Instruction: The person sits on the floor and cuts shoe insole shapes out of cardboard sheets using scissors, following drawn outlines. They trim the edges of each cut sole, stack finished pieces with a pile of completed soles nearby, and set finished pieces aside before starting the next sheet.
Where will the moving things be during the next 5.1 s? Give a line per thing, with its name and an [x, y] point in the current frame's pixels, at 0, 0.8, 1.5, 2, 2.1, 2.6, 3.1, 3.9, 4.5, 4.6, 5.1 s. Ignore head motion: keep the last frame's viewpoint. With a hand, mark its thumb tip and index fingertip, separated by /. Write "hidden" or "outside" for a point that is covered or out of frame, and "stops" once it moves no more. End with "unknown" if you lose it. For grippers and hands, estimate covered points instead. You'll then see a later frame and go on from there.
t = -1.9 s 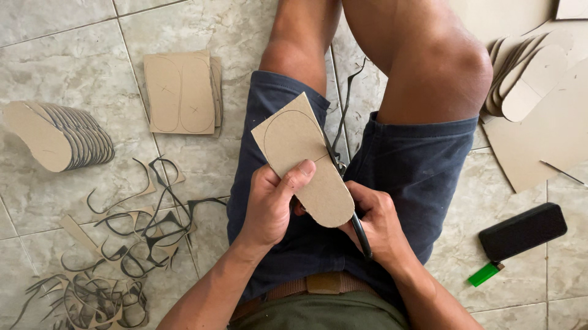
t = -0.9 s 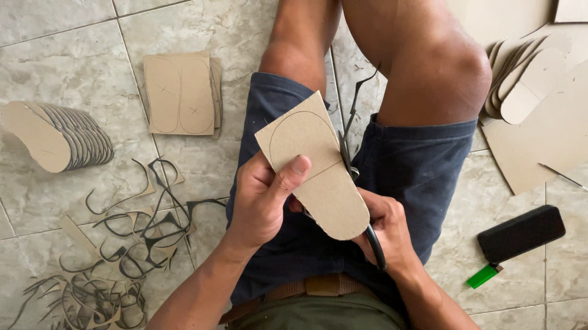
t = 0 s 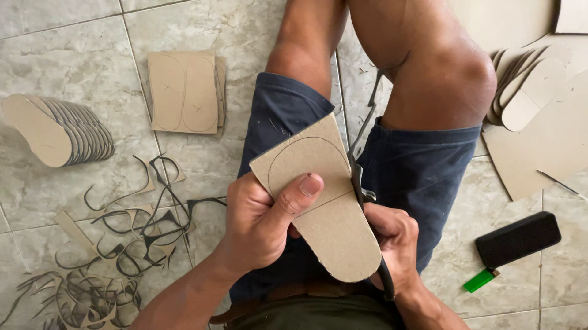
cardboard insole with dark gray backing: [322, 200] [320, 220] [310, 231] [301, 234] [299, 234] [285, 192] [275, 202] [269, 191] [264, 187] [263, 184] [266, 180]
black scissors: [367, 209] [364, 225] [364, 231] [364, 231] [363, 231] [371, 220] [359, 219] [363, 226] [364, 231] stops
long thin dark offcut strip: [370, 112] [350, 133] stops
left hand: [312, 181]/[320, 195] [314, 197]/[328, 192] [313, 204]/[327, 206] [311, 208]/[324, 208] [308, 210]/[321, 213] [295, 154]/[313, 162] [315, 189]/[337, 194] [315, 191]/[318, 205] [311, 199]/[316, 202] [310, 201]/[315, 201] [308, 211]/[308, 210]
right hand: [342, 230]/[354, 230] [344, 239]/[343, 220] [341, 245]/[342, 232] [341, 247]/[345, 233] [343, 250]/[342, 231] [348, 247]/[345, 228] [352, 252]/[337, 217] [357, 256]/[345, 228] [363, 265]/[347, 233] [359, 267]/[344, 233] [363, 271]/[347, 231]

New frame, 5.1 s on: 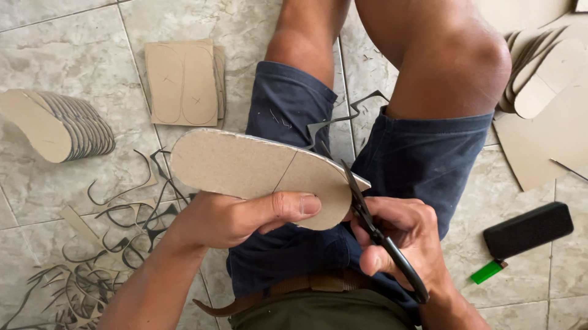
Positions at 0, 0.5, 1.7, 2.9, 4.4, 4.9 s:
cardboard insole with dark gray backing: [266, 173] [270, 166] [341, 191] [331, 157] [478, 46] [478, 46]
black scissors: [371, 227] [379, 228] [405, 193] [408, 171] [503, 144] [459, 113]
long thin dark offcut strip: [344, 118] [344, 118] [344, 118] [344, 118] [316, 154] hidden
curved corner offcut: hidden hidden hidden [364, 258] [343, 224] hidden
left hand: [310, 204]/[310, 204] [309, 203]/[308, 201] [328, 166]/[328, 123] [321, 167]/[329, 168] [302, 211]/[298, 200] [179, 207]/[174, 205]
right hand: [367, 265]/[351, 223] [379, 272]/[366, 233] [367, 220]/[359, 205] [388, 183]/[375, 188] [470, 140]/[456, 150] [434, 114]/[431, 124]

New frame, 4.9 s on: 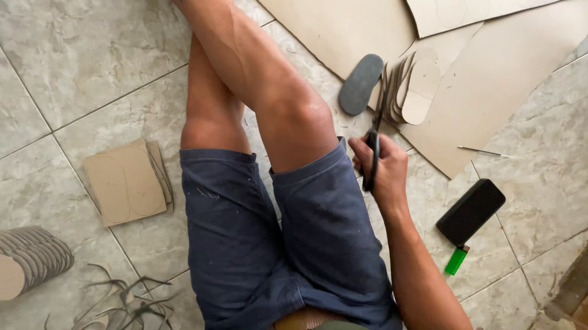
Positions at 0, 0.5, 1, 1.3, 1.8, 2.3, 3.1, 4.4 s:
cardboard insole with dark gray backing: [360, 84] [352, 72] [344, 70] [454, 70] hidden hidden hidden hidden
black scissors: [375, 133] [345, 91] [360, 104] [465, 118] [415, 107] [332, 81] [261, 114] [247, 124]
left hand: [160, 298]/[154, 298] [198, 225]/[198, 218] [348, 183]/[360, 161] [355, 192]/[366, 173] [350, 193]/[361, 175] [289, 102]/[300, 98] [274, 91]/[283, 89] [268, 92]/[283, 83]
right hand: [355, 140]/[359, 148] [330, 90]/[355, 81] [344, 96]/[356, 93] [452, 102]/[467, 108] [394, 109]/[418, 110] [313, 103]/[311, 102] [258, 132]/[270, 110] [245, 133]/[261, 123]

